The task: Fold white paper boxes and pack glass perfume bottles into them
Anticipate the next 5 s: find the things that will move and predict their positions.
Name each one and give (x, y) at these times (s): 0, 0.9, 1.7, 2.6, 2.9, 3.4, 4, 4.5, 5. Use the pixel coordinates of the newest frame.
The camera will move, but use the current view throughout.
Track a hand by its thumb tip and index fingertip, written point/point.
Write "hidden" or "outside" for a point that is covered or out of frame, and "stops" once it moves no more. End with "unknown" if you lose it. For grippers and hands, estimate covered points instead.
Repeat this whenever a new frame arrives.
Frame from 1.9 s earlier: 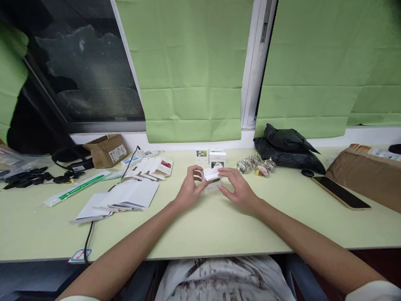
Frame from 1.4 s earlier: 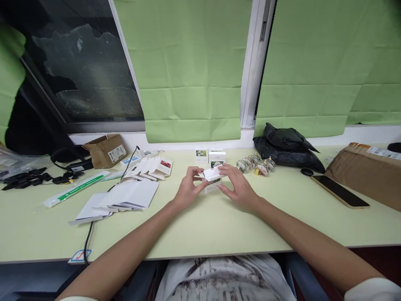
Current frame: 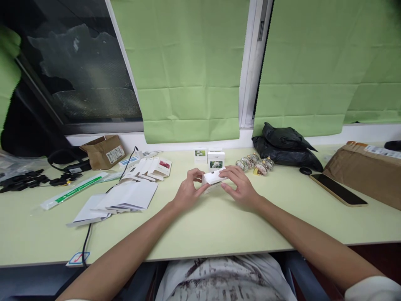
white paper box with green picture: (213, 180) (211, 179) (213, 180) (214, 186) (214, 186) (215, 187) (213, 189) stops
left hand: (207, 185)/(201, 173) (206, 180)/(203, 168) (206, 181)/(210, 175) (221, 195)/(220, 175) (221, 195)/(223, 179) (223, 196)/(220, 183) (221, 203)/(218, 181) (220, 199)/(217, 180) (221, 204)/(219, 180)

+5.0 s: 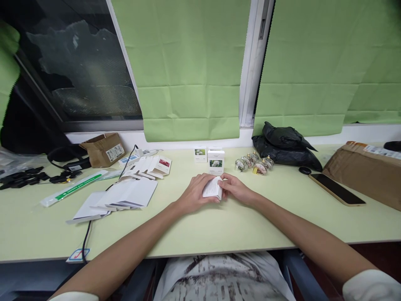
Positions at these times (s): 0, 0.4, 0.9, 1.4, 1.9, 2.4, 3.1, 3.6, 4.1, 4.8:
white paper box with green picture: (213, 188) (210, 183) (194, 178) (197, 172) (193, 167) (193, 166) (194, 165) (195, 162) (195, 162) (194, 158)
left hand: (220, 202)/(218, 179) (212, 186)/(215, 173) (203, 176)/(202, 168) (198, 175)/(197, 160) (191, 174)/(185, 157) (193, 172)/(184, 164) (195, 171)/(191, 159) (195, 170)/(191, 163) (195, 174)/(200, 169) (200, 179)/(204, 173)
right hand: (219, 182)/(220, 184) (222, 174)/(226, 181) (217, 185)/(213, 177) (220, 181)/(218, 181) (220, 180)/(218, 182) (220, 181)/(218, 182) (220, 181)/(219, 182) (220, 181)/(219, 183) (220, 181)/(219, 183) (225, 176)/(224, 175)

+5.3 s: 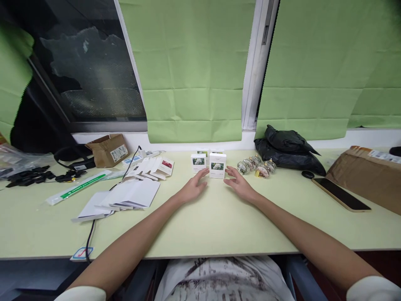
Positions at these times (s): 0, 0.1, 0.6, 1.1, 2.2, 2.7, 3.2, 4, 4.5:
white paper box with green picture: (217, 166) (216, 166) (214, 174) (208, 174) (205, 173) (205, 173) (204, 172) stops
glass perfume bottle: (243, 167) (243, 167) (243, 167) (243, 167) (243, 167) (243, 167) (243, 168) (245, 162) (214, 182)
left hand: (208, 182)/(209, 168) (207, 181)/(207, 167) (215, 189)/(209, 168) (211, 182)/(209, 175) (207, 178)/(204, 171) (207, 179)/(198, 165) (206, 176)/(195, 161) (198, 172)/(196, 171) (215, 186)/(212, 177)
right hand: (224, 180)/(225, 166) (224, 179)/(225, 167) (222, 183)/(219, 179) (226, 180)/(224, 180) (242, 171)/(238, 167) (243, 171)/(240, 170) (243, 170)/(239, 168) (248, 165)/(242, 161) (224, 185)/(220, 184)

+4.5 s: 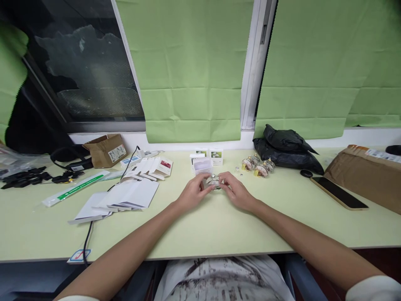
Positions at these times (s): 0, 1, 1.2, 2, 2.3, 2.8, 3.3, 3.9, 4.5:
glass perfume bottle: (213, 182) (214, 186) (213, 186) (214, 186) (214, 187) (214, 187) (215, 187) (217, 191) (217, 191)
small perfume spray pump: (241, 174) (241, 174) (241, 174) (240, 174) (239, 175) (230, 180) (225, 180) (218, 180) (218, 181)
left hand: (214, 186)/(211, 177) (215, 189)/(212, 183) (215, 190)/(212, 183) (215, 191)/(213, 183) (214, 191)/(213, 183) (215, 190)/(213, 183) (215, 191)/(213, 183) (219, 193)/(218, 186) (219, 194)/(218, 186)
right hand: (223, 185)/(219, 184) (221, 190)/(217, 182) (223, 183)/(220, 177) (243, 177)/(239, 175) (242, 177)/(237, 176) (231, 182)/(229, 183) (226, 180)/(224, 181) (222, 182)/(218, 181) (222, 183)/(218, 183)

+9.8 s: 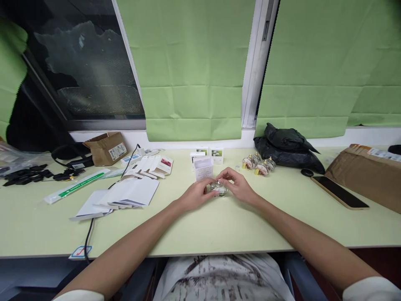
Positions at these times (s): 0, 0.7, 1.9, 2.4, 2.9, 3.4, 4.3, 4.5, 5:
small shiny bottle cap: hidden hidden hidden hidden (237, 170) (238, 170) (236, 173) (233, 170) (220, 172)
right hand: (221, 180)/(219, 179) (221, 180)/(218, 183) (221, 180)/(219, 180) (236, 169)/(232, 169) (239, 170)/(235, 163) (239, 173)/(234, 169) (236, 175)/(235, 170) (234, 174)/(232, 170) (224, 176)/(220, 170)

